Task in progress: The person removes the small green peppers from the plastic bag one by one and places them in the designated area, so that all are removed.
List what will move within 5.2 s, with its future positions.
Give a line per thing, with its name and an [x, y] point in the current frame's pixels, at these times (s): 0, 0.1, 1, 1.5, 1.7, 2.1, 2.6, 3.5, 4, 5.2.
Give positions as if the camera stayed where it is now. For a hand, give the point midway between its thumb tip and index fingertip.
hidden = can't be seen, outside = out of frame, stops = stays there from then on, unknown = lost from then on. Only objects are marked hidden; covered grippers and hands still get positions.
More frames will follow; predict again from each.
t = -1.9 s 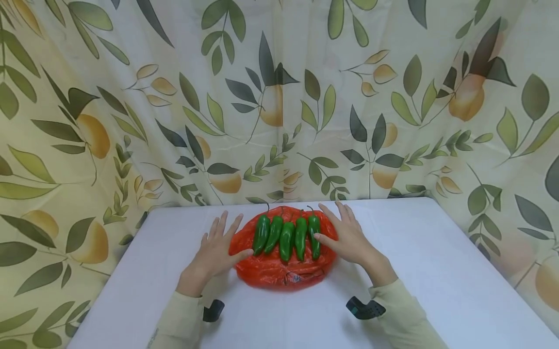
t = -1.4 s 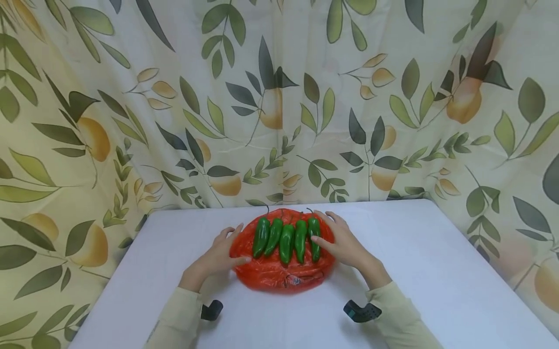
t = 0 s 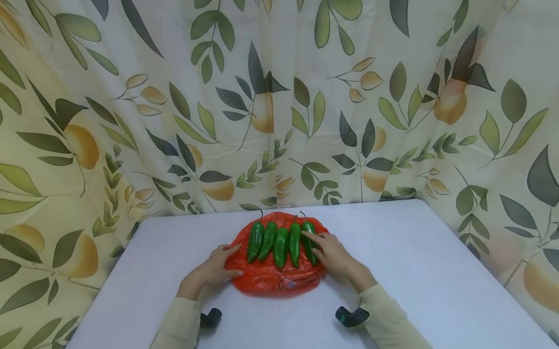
small green pepper: [309, 242] [309, 242] [326, 226] [340, 226] [344, 229] [346, 234] stops
right hand: [318, 241] [317, 242] [333, 226] [347, 225] [351, 229] [353, 234] [355, 233] [337, 224] [304, 246] [311, 251]

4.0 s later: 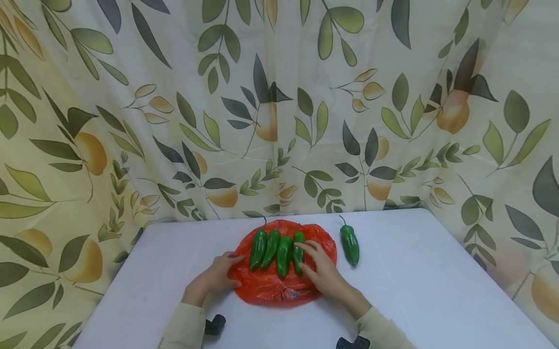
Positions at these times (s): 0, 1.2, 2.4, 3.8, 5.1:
small green pepper: [299, 252] [308, 249] [321, 233] [364, 229] [369, 245]
right hand: [307, 253] [314, 258] [329, 233] [371, 223] [377, 239]

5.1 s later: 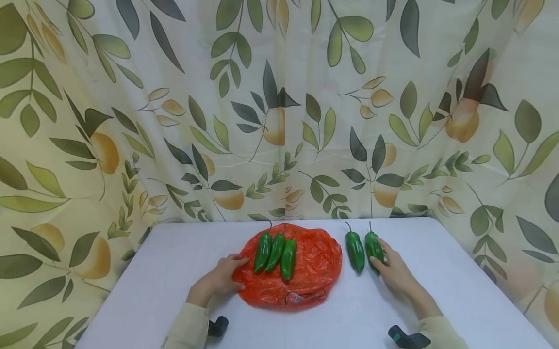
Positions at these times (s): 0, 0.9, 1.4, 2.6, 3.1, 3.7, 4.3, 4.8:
small green pepper: [288, 260] [288, 260] [288, 260] [289, 259] [288, 259] [295, 253] [305, 251] [316, 253]
right hand: [383, 246] [360, 238] [315, 244] [293, 266] [293, 268] [300, 260] [313, 259] [325, 262]

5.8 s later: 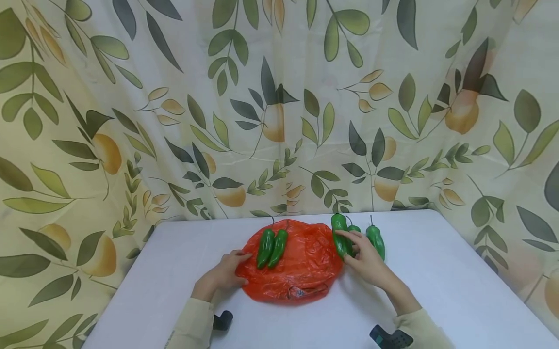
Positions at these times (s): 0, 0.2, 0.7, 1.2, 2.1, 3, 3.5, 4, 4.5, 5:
small green pepper: [341, 237] [350, 235] [369, 233] [386, 233] [394, 243] stops
right hand: [351, 243] [357, 241] [376, 239] [391, 238] [402, 245] [409, 237] [397, 233] [382, 235] [362, 242] [344, 250]

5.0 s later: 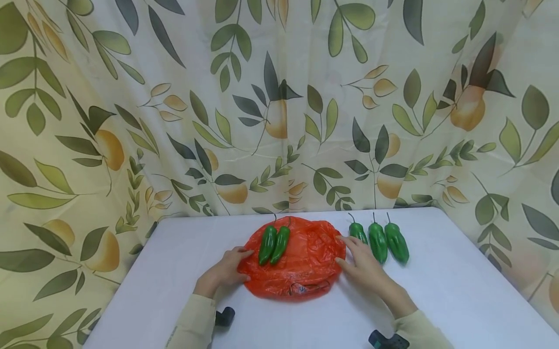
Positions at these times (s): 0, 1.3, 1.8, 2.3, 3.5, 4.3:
small green pepper: [280, 244] [280, 244] [280, 244] [280, 244] [282, 243] [292, 242]
right hand: [346, 248] [330, 253] [323, 247] [302, 250] [284, 252] [297, 249]

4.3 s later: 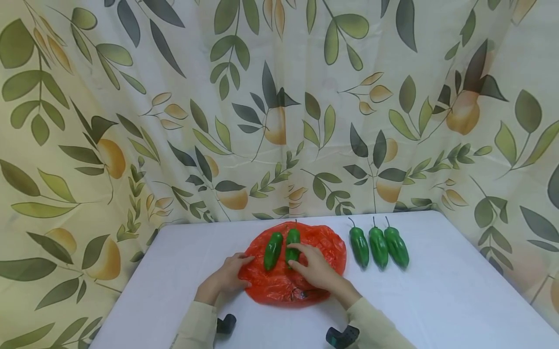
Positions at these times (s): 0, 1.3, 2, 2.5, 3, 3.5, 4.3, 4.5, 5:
small green pepper: [293, 246] [340, 242] [368, 234] [387, 229] [403, 234] [416, 244] stops
right hand: [297, 254] [345, 251] [374, 240] [397, 237] [416, 238] [426, 246] [431, 240] [431, 237] [409, 233]

